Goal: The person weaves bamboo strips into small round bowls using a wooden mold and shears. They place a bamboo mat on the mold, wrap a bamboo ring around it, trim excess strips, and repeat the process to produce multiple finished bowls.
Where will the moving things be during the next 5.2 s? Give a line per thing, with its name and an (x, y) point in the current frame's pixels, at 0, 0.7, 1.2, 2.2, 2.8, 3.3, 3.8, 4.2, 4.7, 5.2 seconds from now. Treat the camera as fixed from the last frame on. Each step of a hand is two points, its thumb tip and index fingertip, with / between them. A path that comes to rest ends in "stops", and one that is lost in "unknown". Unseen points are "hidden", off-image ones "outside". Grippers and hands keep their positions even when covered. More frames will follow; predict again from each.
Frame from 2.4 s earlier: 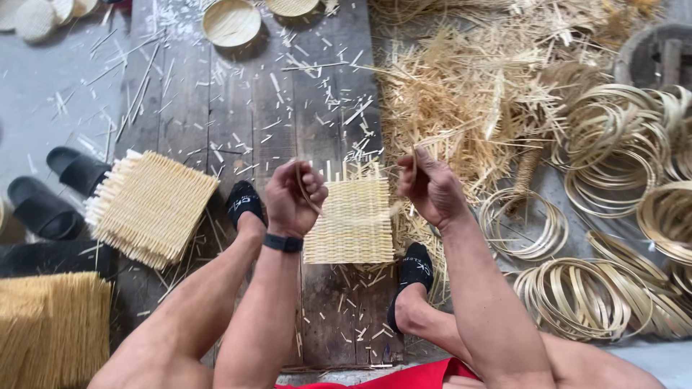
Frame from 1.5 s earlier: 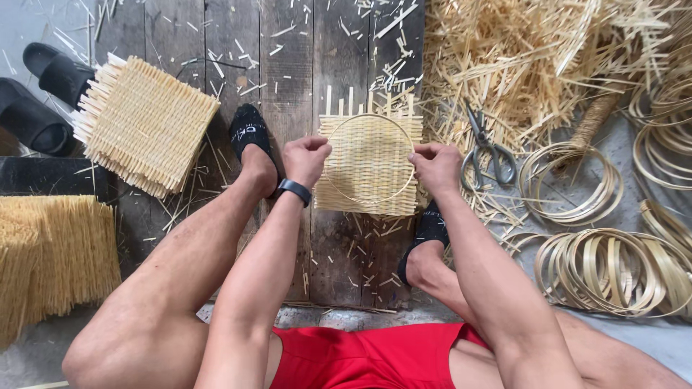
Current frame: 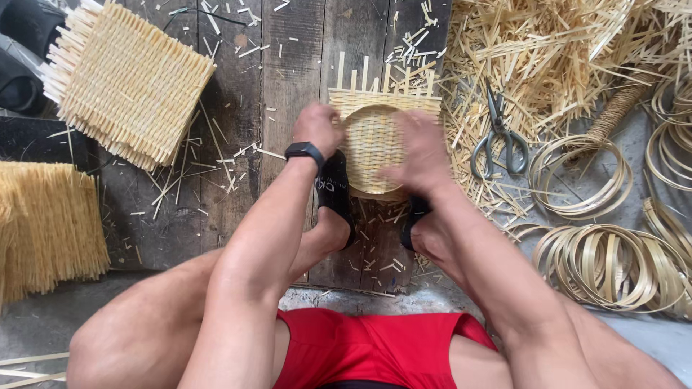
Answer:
woven bamboo mat / bowl: (378, 146) (380, 144) (379, 146) (380, 150) (388, 147) (394, 148) stops
round wooden mold: hidden hidden hidden (367, 147) (380, 147) (387, 148) (389, 150) (387, 153) (390, 154) (391, 157)
metal shears: (498, 135) (498, 135) (498, 135) (492, 143) (432, 192) (435, 155) (446, 149) (441, 147) (441, 145) (431, 139)
left hand: (345, 131)/(337, 120) (376, 110)/(378, 106) (377, 101)/(372, 102) (398, 158)/(351, 120) (404, 172)/(372, 123) (411, 173)/(393, 127) (398, 185)/(406, 135) (394, 190)/(390, 131) (394, 184)/(405, 137) (375, 186)/(410, 154)
right hand: (378, 173)/(393, 117) (369, 151)/(371, 130) (402, 94)/(394, 96) (472, 172)/(474, 163) (414, 185)/(419, 200) (441, 172)/(466, 163) (457, 155)/(464, 151) (455, 154)/(462, 155) (449, 157)/(464, 147) (455, 154)/(469, 148)

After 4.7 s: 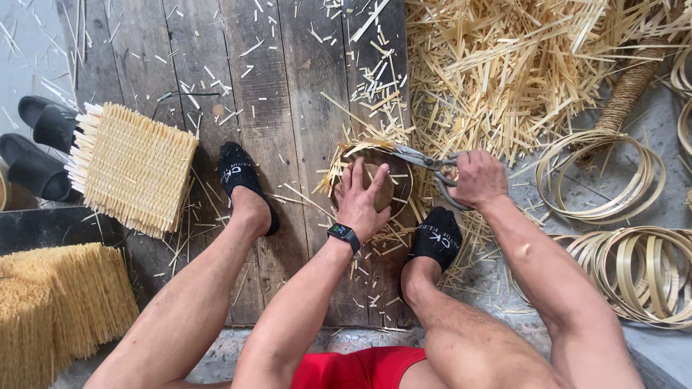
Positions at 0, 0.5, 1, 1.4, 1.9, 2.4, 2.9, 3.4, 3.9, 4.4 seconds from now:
round wooden mold: (375, 183) (378, 185) (374, 184) (373, 183) (372, 183) (371, 184) (370, 186) (367, 190) (367, 194) (372, 200)
metal shears: (430, 164) (419, 159) (423, 160) (424, 161) (433, 164) (424, 163) (420, 164) (432, 164) (439, 152) (483, 133)
left hand: (386, 212)/(387, 164) (367, 216)/(397, 179) (388, 203)/(358, 159) (384, 205)/(363, 158) (391, 204)/(361, 155) (375, 213)/(383, 162) (390, 206)/(374, 156) (372, 220)/(390, 174) (373, 231)/(396, 192) (361, 153)/(358, 154)
right hand: (445, 173)/(459, 161) (451, 169)/(464, 160) (452, 171)/(459, 162) (445, 170)/(461, 165) (447, 168)/(457, 159) (437, 173)/(459, 159) (444, 172)/(456, 165) (446, 168)/(462, 172) (452, 168)/(466, 167) (404, 184)/(410, 180)

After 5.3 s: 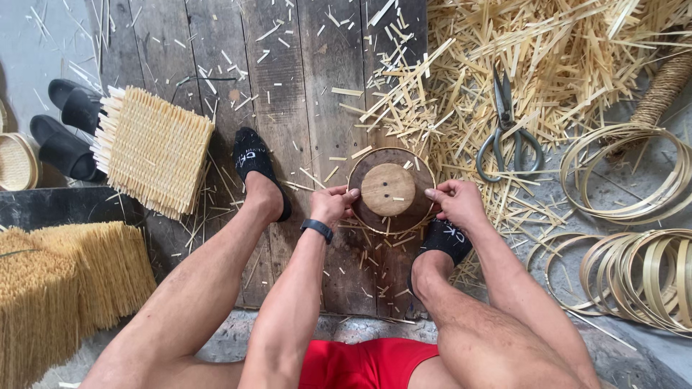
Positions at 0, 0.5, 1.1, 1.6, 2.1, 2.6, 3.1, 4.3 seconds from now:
woven bamboo mat / bowl: hidden hidden (400, 156) (336, 187) outside outside outside hidden
bamboo ring: (391, 190) (389, 178) (404, 152) (337, 187) outside outside hidden hidden
round wooden mold: (390, 190) (388, 178) (409, 170) (442, 192) (417, 182) (374, 155) (374, 155) hidden
woven bamboo mat / bowl: (155, 150) (155, 150) (155, 150) (155, 150) (155, 150) (142, 141) (88, 112) (361, 160)
left hand: (358, 189)/(354, 186) (372, 201)/(373, 199) (394, 178)/(389, 156) (307, 165)/(299, 168) (399, 159)/(399, 162) (226, 138)/(199, 121) (130, 123)/(120, 104) (288, 163)/(271, 156)
right hand: (426, 190)/(430, 193) (421, 195)/(423, 198) (391, 186)/(405, 164) (463, 203)/(446, 188) (444, 188)/(418, 175) (419, 180)/(414, 179) (426, 174)/(419, 174) (558, 198)/(588, 188)

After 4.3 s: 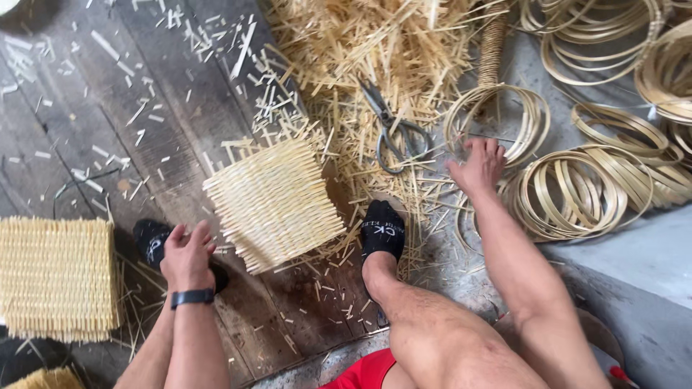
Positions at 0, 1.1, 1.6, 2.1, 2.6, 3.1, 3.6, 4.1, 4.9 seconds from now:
woven bamboo mat / bowl: (274, 203) (274, 203) (274, 203) (274, 203) (274, 203) (274, 203) (274, 203) (264, 196) (271, 172)
bamboo ring: hidden (354, 255) (339, 265) (276, 202) (266, 186) (278, 190) (279, 192) (282, 198) (285, 185)
left hand: (204, 225)/(186, 224) (274, 191)/(305, 211) (224, 169)/(270, 211) (194, 173)/(211, 193) (204, 189)/(207, 190) (238, 198)/(230, 195) (239, 198)/(232, 194) (242, 203)/(238, 201) (257, 159)/(261, 154)
right hand: (450, 161)/(467, 145) (297, 225)/(282, 207) (261, 213)/(267, 213) (308, 122)/(333, 154) (312, 160)/(312, 152) (308, 167)/(310, 161) (310, 169)/(313, 160) (312, 175)/(313, 171) (277, 231)/(254, 208)

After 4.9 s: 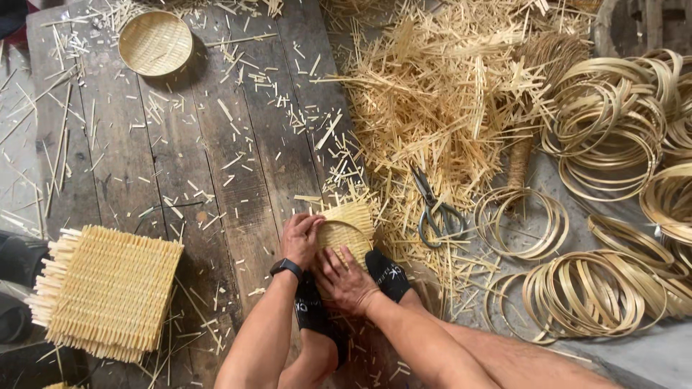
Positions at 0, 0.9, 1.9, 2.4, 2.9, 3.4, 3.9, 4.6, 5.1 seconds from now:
round wooden mold: hidden (335, 246) (330, 243) (336, 246) (346, 251) (346, 253) (351, 258) stops
metal shears: (434, 207) (434, 207) (435, 218) (403, 248) (387, 232) (394, 228) stops
woven bamboo mat / bowl: (342, 232) (339, 245) (338, 242) (342, 245) (348, 248) (348, 250) (352, 256) stops
left hand: (320, 220)/(322, 216) (331, 231)/(320, 216) (355, 258)/(321, 223) (365, 253)/(321, 232) (369, 266)/(334, 232) (362, 281)/(346, 235) (363, 285)/(364, 242) (362, 282)/(358, 238) (368, 268)/(329, 236)
right hand: (323, 287)/(310, 262) (401, 209)/(419, 217) (425, 245)/(421, 236) (403, 264)/(420, 247) (406, 230)/(413, 226) (403, 228)/(412, 224) (403, 239)/(414, 221) (405, 231)/(415, 222) (400, 241)/(415, 220)

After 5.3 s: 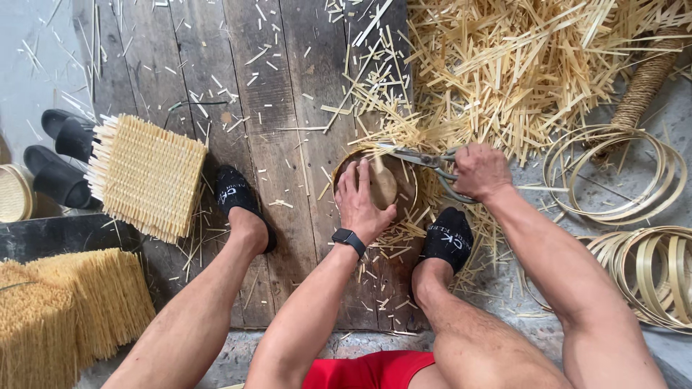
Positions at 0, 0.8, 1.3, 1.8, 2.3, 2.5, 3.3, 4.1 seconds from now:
round wooden mold: (377, 187) (375, 190) (377, 192) (377, 195) (386, 200) (386, 200) (384, 183) (407, 192)
metal shears: (432, 162) (439, 170) (446, 172) (503, 123) stops
woven bamboo mat / bowl: (376, 185) (375, 188) hidden hidden hidden hidden hidden (355, 193)
bamboo ring: hidden hidden hidden (379, 195) (388, 200) (387, 199) (383, 183) (355, 193)
left hand: (392, 207)/(361, 160) (388, 216)/(389, 167) (384, 225)/(402, 182) (357, 152)/(352, 151) (387, 154)/(378, 150) (358, 154)/(352, 152) (368, 211)/(371, 211) (316, 167)/(321, 163)
right hand: (456, 164)/(465, 163) (455, 169)/(466, 166) (467, 169)/(478, 175) (450, 172)/(455, 165) (418, 187)/(421, 186) (419, 196)/(426, 191) (412, 203)/(411, 208) (427, 203)/(412, 171)

